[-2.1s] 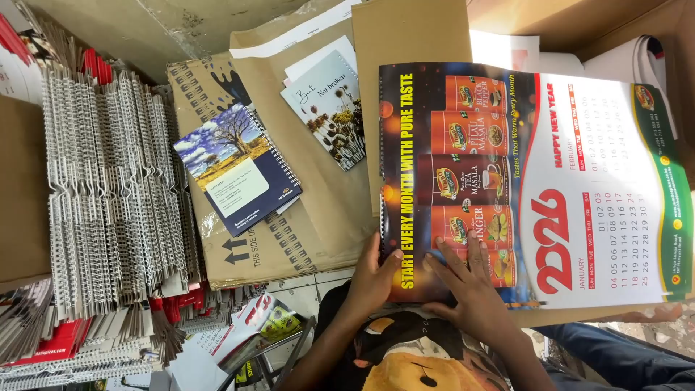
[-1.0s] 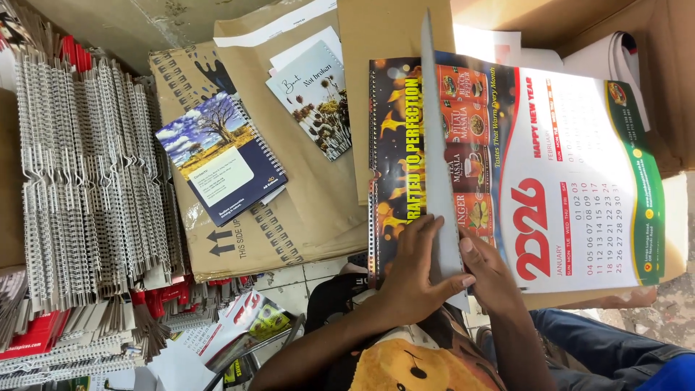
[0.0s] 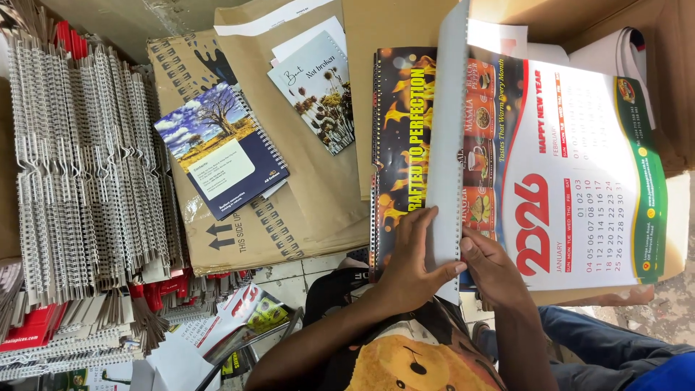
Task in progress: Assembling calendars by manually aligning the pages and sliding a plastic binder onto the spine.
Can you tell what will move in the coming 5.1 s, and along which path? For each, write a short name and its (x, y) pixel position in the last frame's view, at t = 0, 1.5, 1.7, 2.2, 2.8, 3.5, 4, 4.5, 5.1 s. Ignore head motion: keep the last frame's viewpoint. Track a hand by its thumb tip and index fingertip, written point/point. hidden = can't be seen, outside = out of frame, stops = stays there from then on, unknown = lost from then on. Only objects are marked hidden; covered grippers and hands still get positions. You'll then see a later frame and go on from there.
January calendar sheet with red tea packs: (529, 172) (522, 179) (518, 176) (518, 177) (513, 174) (512, 177) (528, 169) (605, 147) (517, 177)
left hand: (464, 264)/(436, 208) (422, 254)/(420, 213) (407, 244)/(404, 210) (425, 278)/(404, 207) (428, 262)/(401, 201) (427, 256)/(404, 205) (395, 230)/(403, 210) (380, 235)/(382, 222) (390, 265)/(369, 211)
right hand: (470, 239)/(444, 225) (433, 238)/(420, 234) (419, 281)/(418, 232) (419, 280)/(413, 235) (426, 263)/(414, 229) (446, 233)/(416, 218) (439, 238)/(422, 221) (667, 241)/(687, 237) (399, 279)/(401, 240)

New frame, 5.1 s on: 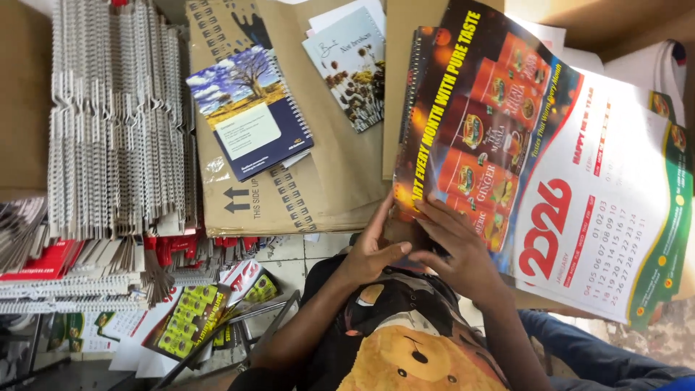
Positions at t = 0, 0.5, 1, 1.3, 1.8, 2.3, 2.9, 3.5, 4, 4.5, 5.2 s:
January calendar sheet with red tea packs: (543, 165) (535, 165) (540, 162) (607, 137) (538, 169) (603, 140) (566, 173) (589, 187) (574, 175) (561, 174) (546, 168)
March calendar sheets with green curry tins: hidden hidden (421, 209) (464, 155) (428, 219) (478, 155) (446, 198) (460, 188) (441, 199) (438, 210) hidden
left hand: (401, 242)/(386, 187) (416, 243)/(406, 188) (387, 219)/(383, 179) (382, 222)/(401, 202) (398, 205)/(425, 186) (398, 200)/(392, 178) (396, 185)/(414, 181) (416, 205)/(421, 213) (392, 209)/(389, 194) (399, 215)/(411, 209) (455, 257)/(455, 204)
right hand: (409, 256)/(415, 219) (425, 239)/(414, 225) (455, 230)/(452, 225) (694, 266)/(667, 283) (486, 234)/(481, 236) (608, 234)/(609, 229) (544, 233)/(519, 207) (497, 255)/(504, 237) (509, 228)/(503, 224) (480, 235)/(468, 239) (466, 260)/(471, 242)

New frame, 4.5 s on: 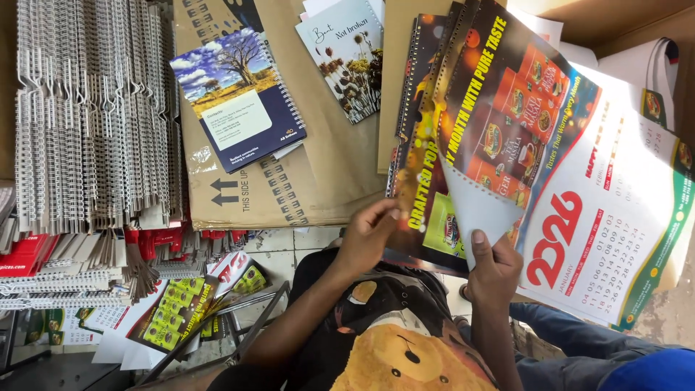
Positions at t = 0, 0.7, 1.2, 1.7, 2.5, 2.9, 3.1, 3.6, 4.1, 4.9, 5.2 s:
January calendar sheet with red tea packs: (561, 172) (548, 166) (543, 158) (518, 175) (594, 176) (599, 166) (596, 166) (578, 172) (568, 170) (580, 172) (595, 173)
March calendar sheets with green curry tins: (437, 206) hidden hidden (414, 246) (443, 146) (398, 131) (392, 130) (396, 128) (384, 130) (402, 134) (394, 136)
left hand: (397, 211)/(409, 205) (454, 255)/(455, 202) (453, 237)/(456, 195) (387, 165)/(408, 166) (350, 165)/(341, 117) (261, 167)/(268, 156) (250, 164)/(260, 172) (224, 143)/(254, 143) (232, 159)/(252, 153) (291, 188)/(286, 167) (262, 162)/(255, 170)
right hand: (477, 232)/(465, 236) (462, 257)/(467, 238) (500, 232)/(503, 266) (474, 281)/(446, 248) (585, 216)/(594, 206) (597, 202)/(607, 191) (583, 198)/(592, 186) (428, 261)/(457, 206) (422, 262)/(452, 206) (470, 245)/(499, 198) (544, 248)/(583, 204)

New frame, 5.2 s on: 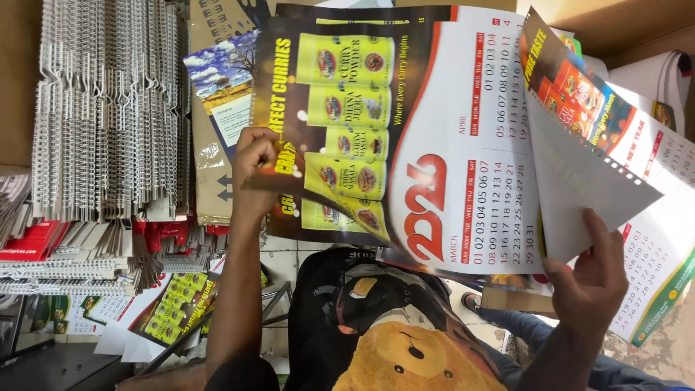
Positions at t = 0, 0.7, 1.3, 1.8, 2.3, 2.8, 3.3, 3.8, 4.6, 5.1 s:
January calendar sheet with red tea packs: (603, 185) (599, 176) (563, 183) (547, 181) (527, 181) (503, 180) (471, 179) (569, 143) (556, 146) (565, 145)
March calendar sheets with green curry tins: (402, 139) (389, 122) (389, 129) (190, 205) (124, 294) (95, 371) outside (105, 291) stops
calendar sheet with flame design: (469, 162) (469, 162) (469, 162) (469, 162) (469, 162) (469, 162) (469, 162) (469, 162) (443, 155) (447, 159)
left hand: (272, 161)/(265, 169) (272, 112)/(254, 108) (228, 88)/(236, 78) (43, 338)/(21, 305) outside outside outside (318, 235)/(332, 244) (390, 196)/(383, 180) (423, 195)/(424, 194)
right hand: (549, 258)/(590, 215) (515, 228)/(513, 215) (463, 260)/(473, 223) (556, 182)/(553, 178) outside outside (421, 209)/(423, 221) (542, 184)/(537, 165) (502, 210)/(502, 204) (498, 218)/(493, 219)

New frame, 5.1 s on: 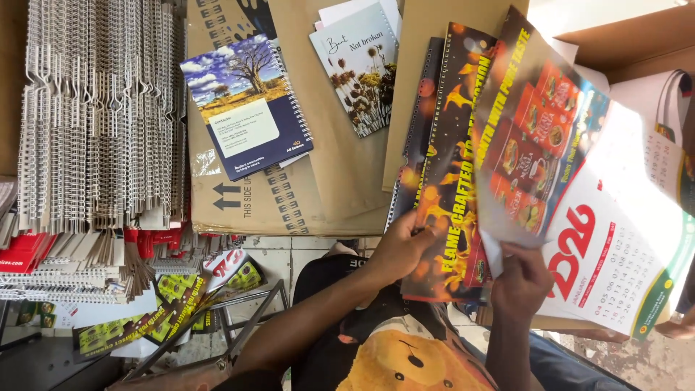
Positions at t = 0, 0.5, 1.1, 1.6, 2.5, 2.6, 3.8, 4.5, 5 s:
January calendar sheet with red tea packs: (581, 182) (546, 191) (607, 197) outside (611, 230) (611, 229) (647, 232) stops
calendar sheet with flame design: (454, 179) (426, 265) (571, 204) (611, 254) hidden hidden hidden hidden hidden
January calendar sheets with red tea packs: hidden hidden (509, 193) (509, 193) (509, 193) (509, 193) (520, 197) (540, 193) (537, 191)
left hand: (433, 226)/(433, 223) (427, 208)/(422, 219) (516, 171)/(538, 165) (571, 94)/(552, 36) (575, 173)/(587, 126) (581, 205)/(593, 163) (401, 216)/(393, 191) (409, 227)/(416, 207) (435, 238)/(432, 205)
right hand: (507, 250)/(502, 250) (471, 271)/(451, 274) (571, 259)/(568, 266) unknown

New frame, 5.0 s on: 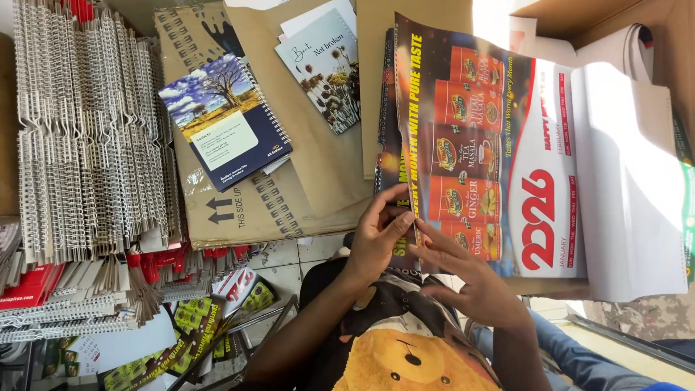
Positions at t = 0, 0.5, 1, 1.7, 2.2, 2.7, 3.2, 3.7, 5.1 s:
January calendar sheets with red tea packs: (505, 154) (502, 159) (495, 151) (495, 141) (493, 139) (493, 138) (489, 139) (494, 138) (504, 155)
left hand: (411, 213)/(405, 183) (419, 284)/(400, 203) (414, 264)/(394, 197) (398, 240)/(388, 189) (395, 223)/(386, 182) (380, 215)/(372, 178) (374, 216)/(373, 176) (380, 197)/(372, 165) (385, 156)/(380, 154)
right hand: (418, 300)/(407, 248) (424, 279)/(411, 246) (415, 262)/(403, 229) (404, 236)/(396, 208) (400, 222)/(394, 196) (390, 218)/(387, 208) (397, 214)/(386, 191) (400, 214)/(389, 195) (430, 249)/(418, 232)

